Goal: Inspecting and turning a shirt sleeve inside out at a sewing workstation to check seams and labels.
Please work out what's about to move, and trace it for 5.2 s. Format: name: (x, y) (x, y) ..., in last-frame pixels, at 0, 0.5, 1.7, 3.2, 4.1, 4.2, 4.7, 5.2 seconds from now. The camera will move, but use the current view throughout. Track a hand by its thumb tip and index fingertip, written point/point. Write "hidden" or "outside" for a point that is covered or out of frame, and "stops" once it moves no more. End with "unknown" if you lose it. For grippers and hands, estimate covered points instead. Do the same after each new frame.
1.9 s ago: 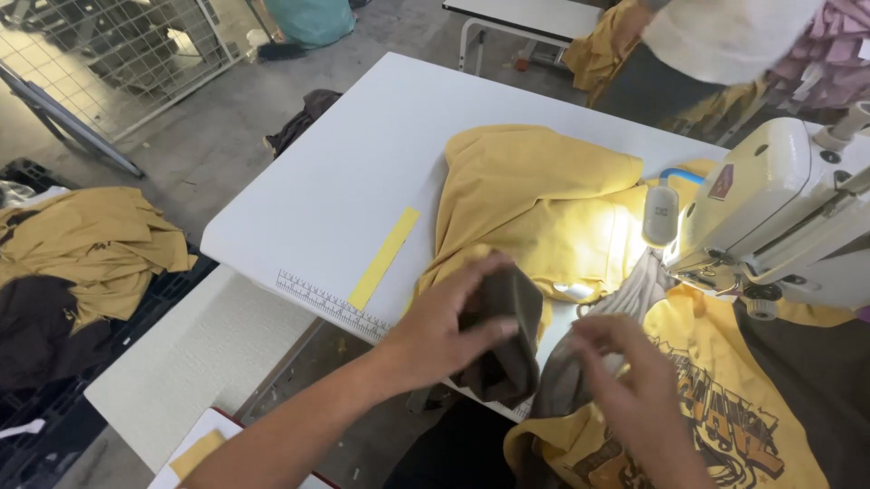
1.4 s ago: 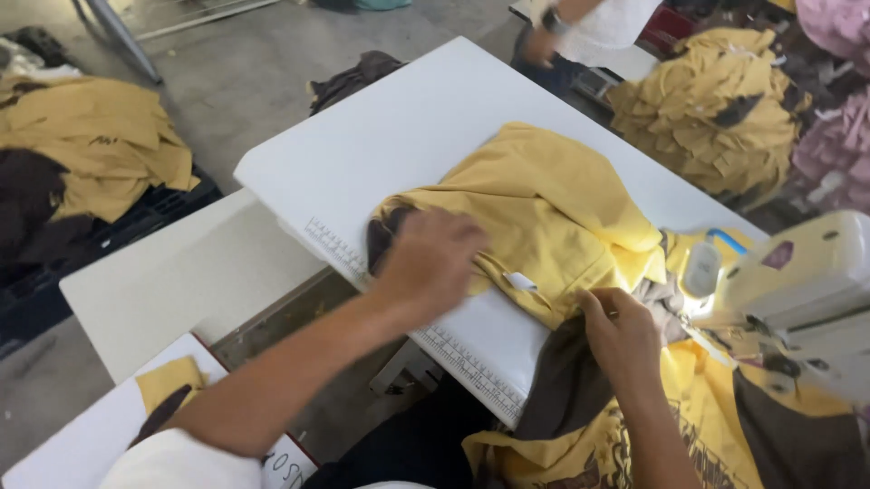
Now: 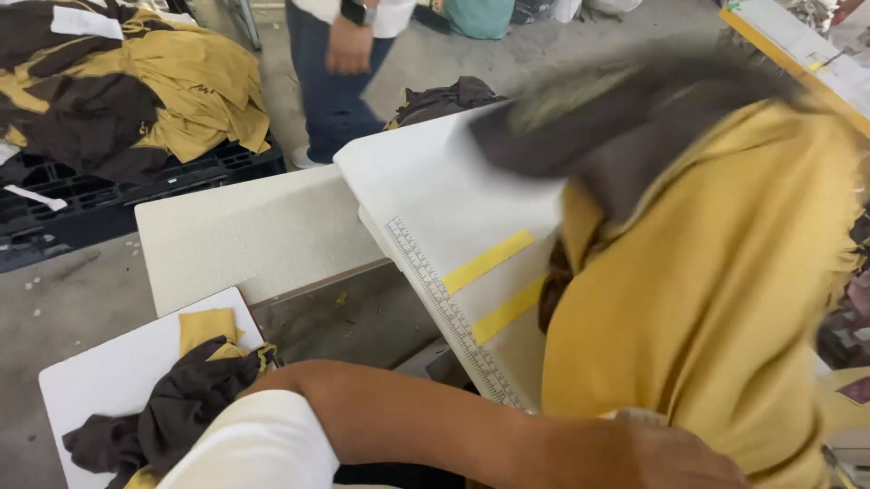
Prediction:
yellow shirt with brown sleeves and labels: (693, 258) (653, 338) (573, 384) (602, 383) (585, 366) (585, 362) (603, 368) (594, 398)
left hand: outside outside (646, 379)/(646, 381) (626, 376)/(611, 332) (664, 305)/(698, 337) (665, 247)/(631, 260) (726, 291)/(685, 281) (674, 378)/(716, 375)
right hand: (484, 242)/(524, 230) (528, 328)/(552, 305) (671, 430)/(683, 396) (715, 381)/(720, 377) (586, 413)/(595, 379) (617, 412)/(629, 420) (698, 418)/(697, 415) (686, 401)/(680, 382)

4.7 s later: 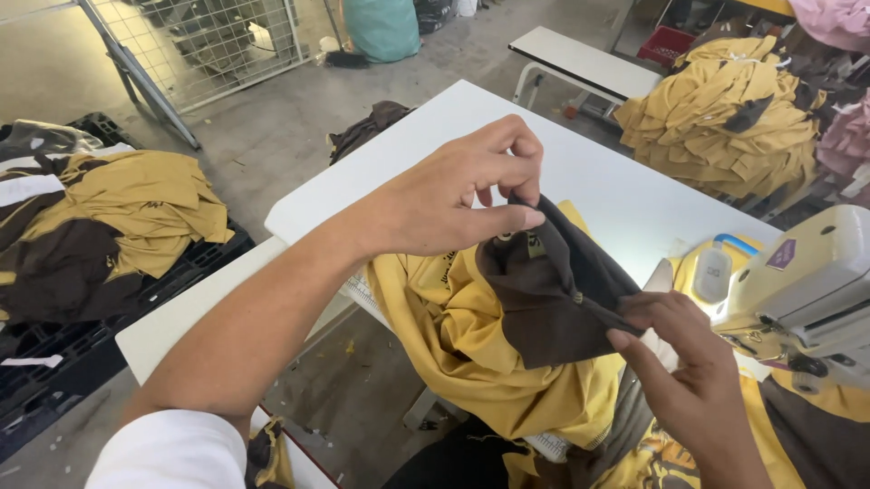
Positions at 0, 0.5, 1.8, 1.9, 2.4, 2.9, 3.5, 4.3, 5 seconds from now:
yellow shirt with brown sleeves and labels: (503, 319) (503, 349) (502, 335) (501, 334) (503, 331) (504, 332) (515, 313) (485, 315) (496, 320)
left hand: (543, 213)/(520, 217) (549, 305)/(585, 288) (577, 284)/(568, 291) (578, 280)/(569, 283) (543, 262)/(546, 279) (532, 265)/(546, 276) (482, 312)/(485, 303) (442, 295)/(442, 301) (495, 266)/(504, 274)
right hand: (616, 332)/(619, 329) (589, 321)/(579, 306) (622, 338)/(630, 334) (614, 333)/(621, 321) (628, 331)/(617, 340) (588, 320)/(585, 305) (643, 306)/(628, 298) (570, 324)/(566, 324) (549, 332)/(547, 322)

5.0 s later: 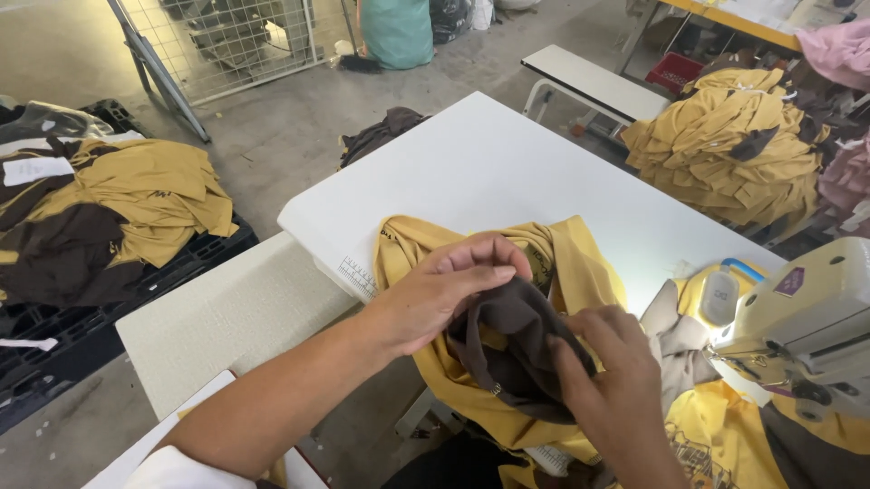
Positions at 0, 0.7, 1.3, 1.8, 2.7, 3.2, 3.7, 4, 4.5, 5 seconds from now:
yellow shirt with brown sleeves and labels: (510, 326) (517, 323) (514, 311) (513, 327) (512, 330) (512, 329) (513, 342) (506, 335) (518, 329) (544, 324)
left hand: (514, 272)/(523, 280) (482, 298)/(500, 310) (514, 437)/(518, 387) (466, 266)/(468, 291) (499, 264)/(474, 291) (496, 289)/(493, 292) (535, 297)/(539, 313) (488, 292)/(517, 300) (515, 297)/(525, 292) (532, 332)/(524, 338)
right hand: (559, 341)/(557, 331) (688, 314)/(684, 308) (621, 370)/(565, 378) (629, 332)/(618, 342) (626, 348)/(617, 351) (623, 387)/(596, 369) (549, 333)/(537, 335) (578, 329)/(572, 333) (586, 355)/(568, 354) (578, 364)/(580, 335)

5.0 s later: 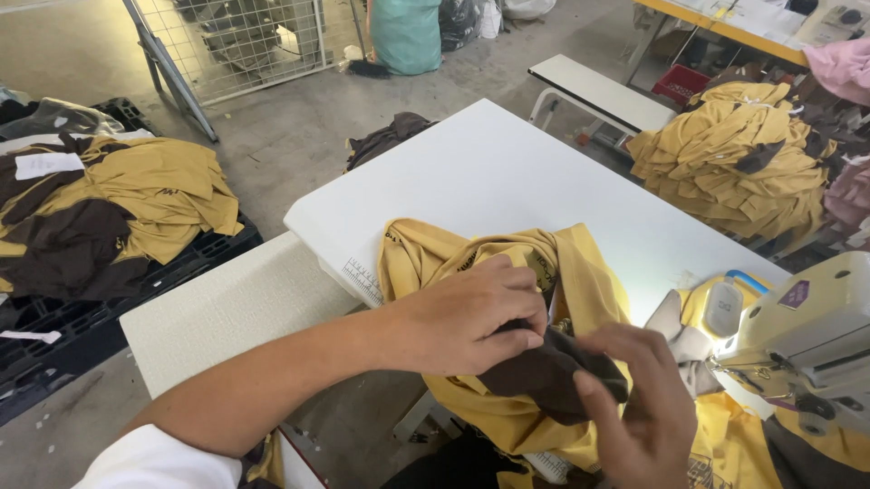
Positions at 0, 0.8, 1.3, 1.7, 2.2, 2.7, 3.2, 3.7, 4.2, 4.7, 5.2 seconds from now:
yellow shirt with brown sleeves and labels: (551, 333) (528, 315) (538, 329) (553, 346) (580, 364) (575, 391) (556, 367) (554, 363) (566, 361) (565, 359) (560, 351)
left hand: (538, 340)/(530, 346) (539, 422)/(521, 421) (507, 378)/(524, 362) (535, 404)/(549, 392) (566, 315)/(541, 322) (598, 405)/(576, 369) (591, 337)/(600, 315) (614, 299)/(557, 311) (637, 310)/(569, 313) (621, 334)/(581, 329) (621, 298)/(608, 324)
right hand: (583, 373)/(586, 345) (609, 437)/(627, 419) outside/(490, 485) (536, 476)/(570, 435) outside (701, 371)/(691, 378) (703, 372)/(686, 363) (698, 345)/(676, 383) (698, 365)/(693, 382) (711, 356)/(710, 405) (714, 365)/(667, 383)

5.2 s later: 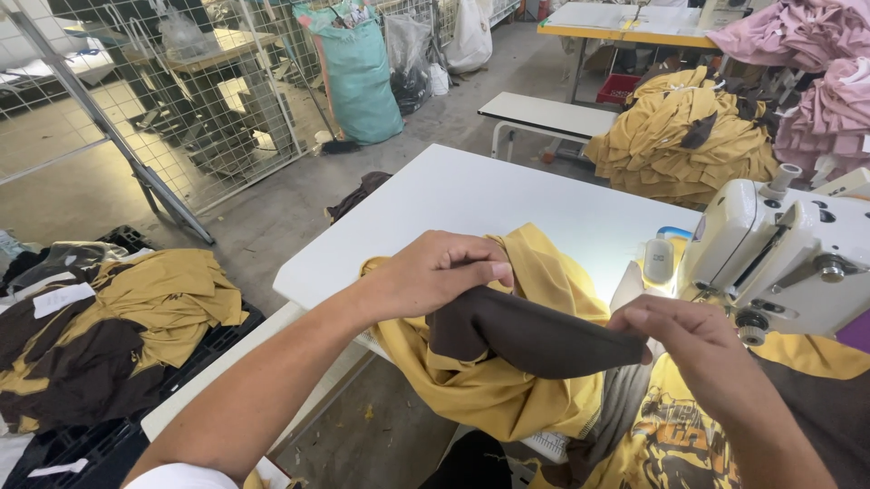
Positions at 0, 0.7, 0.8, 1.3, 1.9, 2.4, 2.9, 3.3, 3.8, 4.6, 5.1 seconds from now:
yellow shirt with brown sleeves and labels: (500, 333) (494, 341) (497, 343) (528, 338) (497, 312) (472, 323) (449, 317) (454, 321) (460, 325) stops
left hand: (506, 265)/(512, 292) (494, 313)/(505, 328) (500, 318)/(507, 333) (528, 336)/(520, 346) (489, 359)/(493, 362) (482, 398)/(462, 415) (481, 415)/(463, 421) (471, 421)/(464, 408) (459, 406)/(467, 409) (469, 420)/(479, 422) (476, 418)/(476, 425)
right hand: (633, 311)/(604, 339) (651, 372)/(646, 385) (643, 363)/(626, 374) (642, 377)/(641, 384) (549, 391)/(555, 355) (504, 420)/(516, 403) (528, 391)/(530, 394) (590, 418)/(589, 418) (584, 421)/(565, 417) (554, 430)/(561, 427) (545, 440)/(550, 411)

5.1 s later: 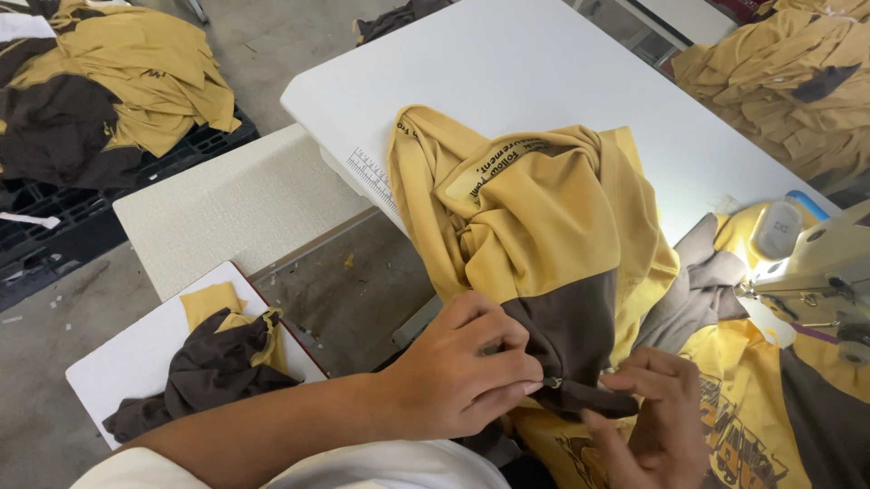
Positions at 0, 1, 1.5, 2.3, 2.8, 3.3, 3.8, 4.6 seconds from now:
yellow shirt with brown sleeves and labels: (537, 247) (544, 250) (541, 248) (545, 255) (559, 261) (547, 262) (551, 263) (555, 252)
left hand: (535, 376)/(530, 382) (533, 378)/(519, 373) (521, 375)/(507, 367) (516, 352)/(516, 360) (493, 337)/(485, 335) (482, 339)/(480, 318) (514, 377)/(499, 400) (439, 289)/(455, 304)
right hand: (587, 407)/(607, 381) (591, 416)/(588, 409) (584, 397)/(582, 395) (550, 399)/(586, 392) (644, 412)/(646, 406) (605, 438)/(622, 433) (600, 433)/(612, 454) (585, 412)/(587, 430)

